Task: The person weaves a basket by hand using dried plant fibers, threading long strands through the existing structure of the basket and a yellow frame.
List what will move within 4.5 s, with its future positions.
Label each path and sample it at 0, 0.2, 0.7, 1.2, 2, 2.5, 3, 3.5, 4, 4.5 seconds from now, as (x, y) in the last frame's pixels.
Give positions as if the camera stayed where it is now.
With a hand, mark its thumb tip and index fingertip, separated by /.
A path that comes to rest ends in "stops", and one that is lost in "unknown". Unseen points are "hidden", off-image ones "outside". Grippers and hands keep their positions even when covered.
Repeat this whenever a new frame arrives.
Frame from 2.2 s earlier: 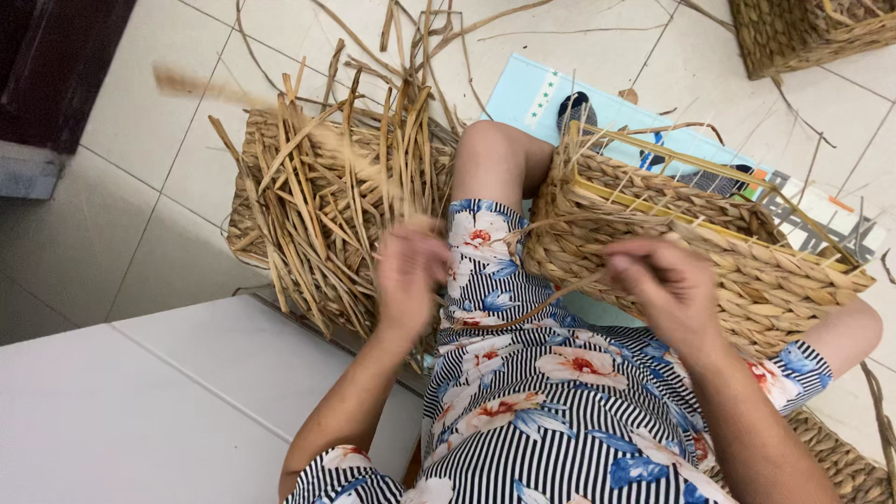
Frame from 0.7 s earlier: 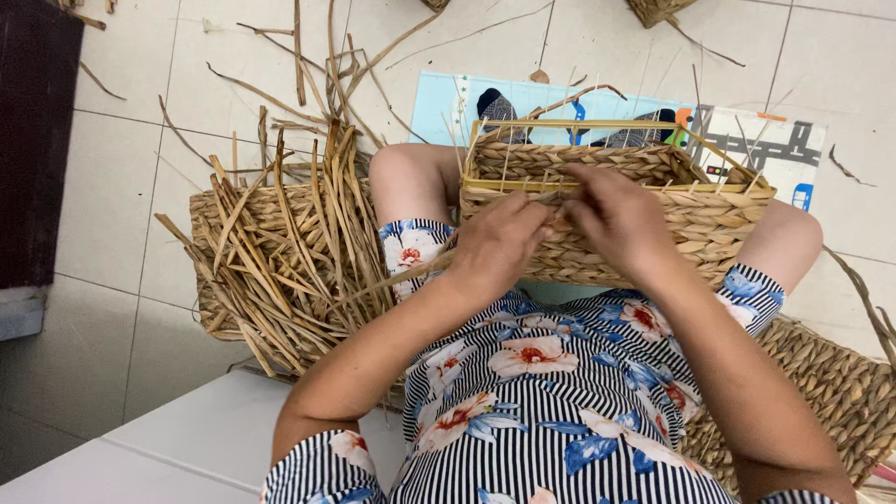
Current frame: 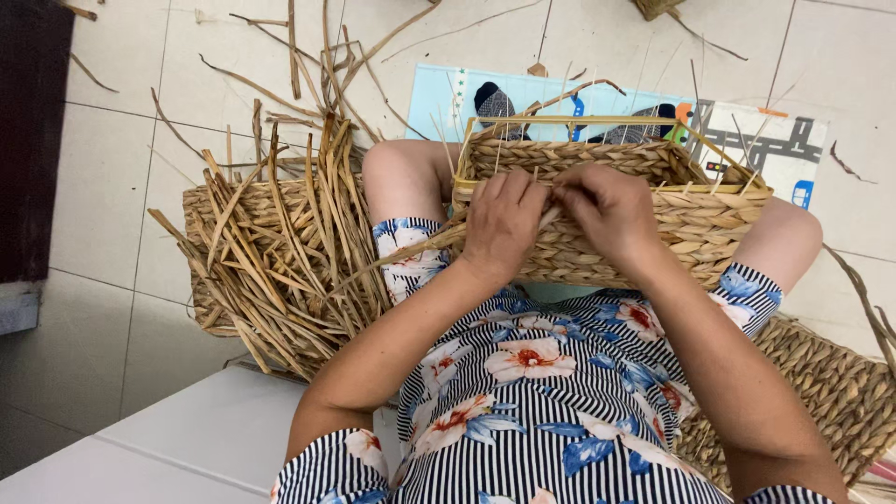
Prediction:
unfinished woven basket with yellow frame: (609, 207) (618, 205) (627, 203) (623, 201) (625, 200) (625, 202) (625, 204) (617, 202) stops
long dried fiber strand: (406, 252) (418, 250) (534, 187) (529, 196) (521, 210) (392, 234) (340, 213) (414, 192) (492, 243) (513, 224)
dried fiber strand with dark tip: hidden (549, 220) (382, 204) (434, 178) (409, 262) (448, 236) (487, 209) (437, 190) (384, 170) (417, 233)
left hand: (552, 209)/(538, 196) (545, 250)/(534, 222) (508, 191)/(504, 186) (528, 197)/(528, 197) (496, 212)/(505, 199) (482, 218)/(494, 197) (463, 189)/(473, 182) (523, 196)/(520, 188) (478, 197)/(481, 186) (517, 258)/(493, 216)
right hand: (562, 194)/(561, 183) (563, 181)/(564, 173) (560, 177)/(567, 172) (551, 198)/(553, 189) (542, 188)/(544, 181) (537, 180)/(540, 181) (514, 204)/(526, 195) (534, 212)/(534, 195) (524, 214)/(519, 196) (524, 188)/(523, 178)

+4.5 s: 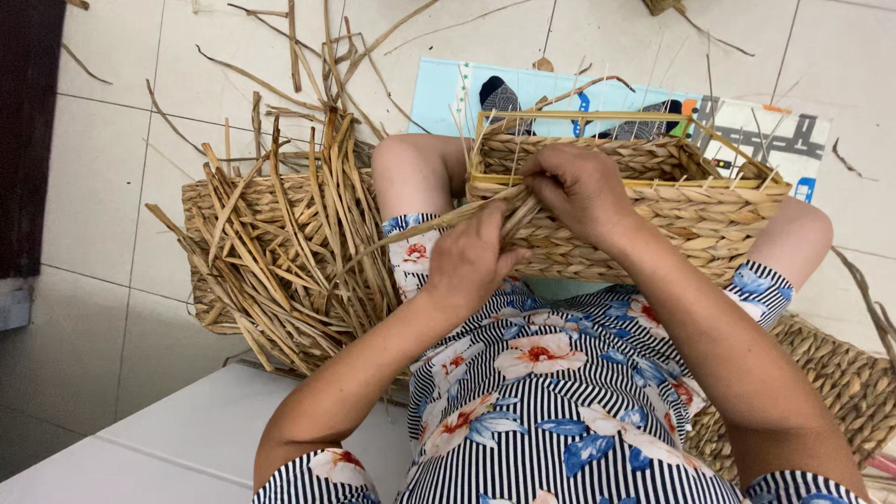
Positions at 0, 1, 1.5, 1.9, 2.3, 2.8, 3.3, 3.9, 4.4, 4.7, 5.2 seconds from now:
long dried fiber strand: (518, 220) (378, 248) (384, 294) (460, 244) (448, 255) (449, 251) (442, 258) (437, 261) stops
dried fiber strand with dark tip: (420, 228) (440, 156) (435, 175) (477, 193) (438, 196) (430, 194) (421, 171) stops
dried fiber strand: hidden hidden hidden hidden hidden hidden hidden (310, 203) (303, 177) (360, 229) hidden
left hand: (522, 255)/(498, 212) (496, 203)/(506, 191) (505, 209)/(503, 198) (454, 203)/(451, 206) (345, 179)/(350, 173) (399, 232)/(397, 219) (293, 232)/(285, 233) (304, 254)/(309, 256) (314, 260)/(317, 244) (335, 279)/(341, 269) (316, 245)/(313, 246)
right hand: (531, 183)/(529, 173) (513, 189)/(524, 186) (506, 187)/(510, 177) (513, 179)/(512, 173) (520, 180)/(516, 173) (520, 178)/(515, 174) (541, 176)/(543, 152) (548, 174)/(549, 152) (528, 193)/(532, 185) (521, 204)/(521, 196) (518, 212)/(517, 207)

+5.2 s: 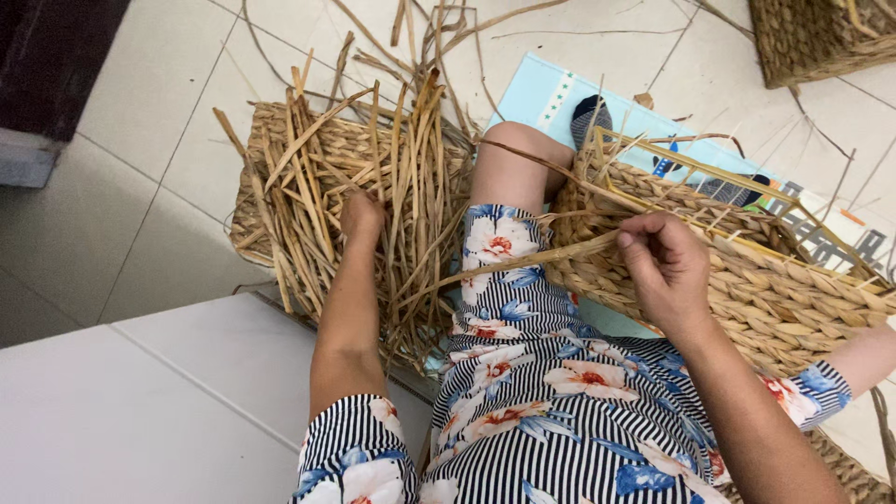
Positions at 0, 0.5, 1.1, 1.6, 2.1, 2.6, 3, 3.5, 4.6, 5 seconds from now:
unfinished woven basket with yellow frame: (714, 255) (714, 255) (714, 255) (735, 254) (733, 256) (735, 256) (725, 250) (719, 254) (722, 266) (719, 277)
long dried fiber strand: (525, 260) (623, 232) (477, 250) (493, 206) (497, 210) (511, 208) hidden hidden hidden hidden
dried fiber strand with dark tip: (546, 162) (546, 162) (546, 162) (546, 161) (525, 160) (532, 175) hidden hidden hidden hidden
long pale dried fiber strand: (343, 179) (595, 225) (638, 242) (551, 210) (550, 210) (561, 206) (433, 159) (558, 70) (476, 303) (535, 311)
left hand: (377, 204)/(374, 204) (532, 285)/(545, 274) (594, 259)/(607, 226) (625, 223)/(638, 211) (629, 217)/(634, 206) (608, 238)/(611, 224) (588, 193)/(576, 184) (592, 218)/(584, 212) (586, 226)/(592, 213) (594, 234)/(598, 227)
right hand: (627, 235)/(628, 229) (556, 290)/(538, 258) (623, 248)/(622, 241) (676, 218)/(672, 197) (645, 238)/(646, 231) (650, 197)/(659, 197) (635, 205)/(653, 195) (617, 203)/(626, 198) (614, 236)/(612, 220) (663, 168)/(652, 163)

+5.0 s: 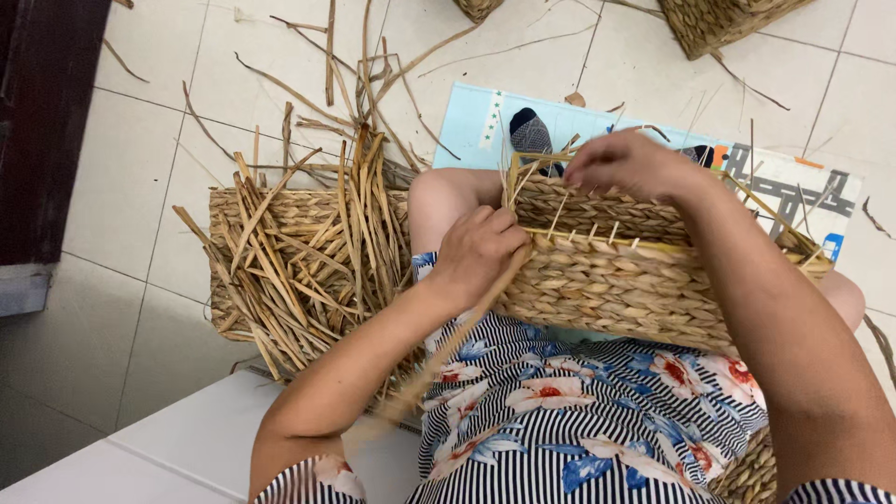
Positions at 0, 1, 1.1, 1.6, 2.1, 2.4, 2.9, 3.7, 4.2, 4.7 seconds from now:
unfinished woven basket with yellow frame: (651, 259) (661, 265) (659, 268) (656, 264) (648, 269) (647, 267) (647, 263) (643, 258) (635, 247) (634, 245)
long pale dried fiber strand: (448, 343) (435, 343) (420, 342) (554, 345) (554, 345) (554, 345) (581, 320) (442, 201) (390, 235) (373, 230)
left hand: (520, 245)/(521, 239) (516, 254)/(519, 244) (508, 254)/(517, 236) (498, 230)/(502, 220) (492, 236)/(495, 228) (490, 234)/(487, 233) (469, 228)/(483, 195) (409, 196)/(409, 204) (333, 235)/(334, 238) (300, 218)/(323, 216)
right hand: (574, 167)/(565, 164) (532, 237)/(524, 236) (532, 235)/(527, 232) (516, 225)/(514, 228) (502, 234)/(523, 254) (507, 233)/(522, 250) (504, 214)/(508, 234) (544, 171)/(539, 177) (541, 229)/(537, 222) (523, 224)/(518, 206)

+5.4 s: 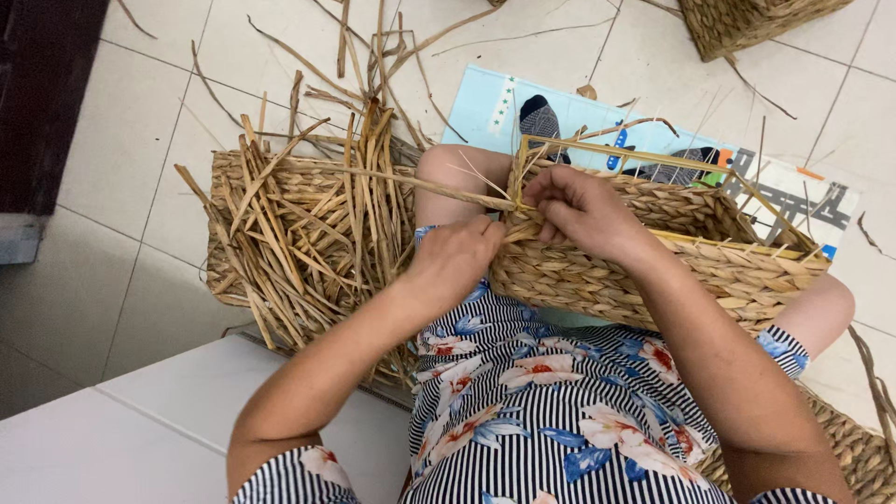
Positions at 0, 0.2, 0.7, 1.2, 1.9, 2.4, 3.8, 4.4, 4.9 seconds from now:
unfinished woven basket with yellow frame: (651, 238) (650, 239) (655, 236) (655, 229) (585, 236) (626, 248) (615, 229) (608, 232) (607, 232)
long dried fiber strand: (515, 234) (513, 211) (485, 200) (452, 164) (618, 194) (619, 254) (682, 226) (768, 262) (623, 306)
long pale dried fiber strand: (406, 181) (382, 175) (374, 210) (513, 248) (634, 335) (624, 364) (711, 371) (686, 355) (797, 304)
left hand: (482, 246)/(492, 232) (480, 198)/(488, 194) (464, 191)/(475, 184) (503, 252)/(497, 244) (514, 140)/(507, 135) (543, 262)/(527, 215) (690, 270)/(699, 248) (661, 260)/(652, 251) (672, 318)/(665, 283)
right hand: (547, 206)/(532, 197) (545, 208)/(532, 199) (516, 207)/(522, 199) (514, 189)/(532, 182) (680, 241)/(699, 242) (714, 291)/(723, 286) (688, 257)/(692, 241) (689, 264)/(694, 254) (700, 243)/(692, 241)

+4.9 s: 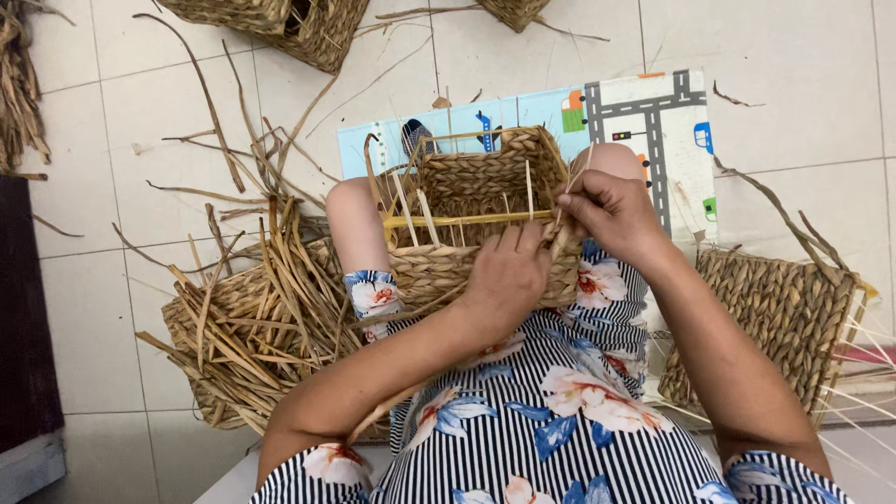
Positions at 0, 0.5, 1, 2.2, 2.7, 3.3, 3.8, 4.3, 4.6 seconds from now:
unfinished woven basket with yellow frame: (479, 227) (482, 228) (481, 229) (474, 250) (475, 264) (472, 258) (472, 249) (479, 244) (479, 244)
long dried fiber strand: (420, 308) (532, 219) (347, 148) (556, 366) (530, 259) (546, 277) (563, 266) (501, 209) (481, 211)
long pale dried fiber strand: (560, 241) (529, 242) (537, 241) (484, 338) stops
left hand: (557, 278)/(537, 250) (504, 232)/(506, 222) (530, 253)/(525, 244) (519, 229)/(523, 223) (521, 249)/(528, 247) (517, 230)/(509, 238) (503, 218)/(506, 214) (465, 205)/(467, 201) (425, 152)/(437, 106)
right hand: (565, 199)/(560, 199) (543, 221)/(551, 209) (547, 225)/(552, 214) (547, 267)/(550, 261) (533, 263)/(537, 250) (539, 262)/(542, 249) (557, 262)/(546, 224) (566, 238)/(581, 208) (553, 240)/(567, 209)

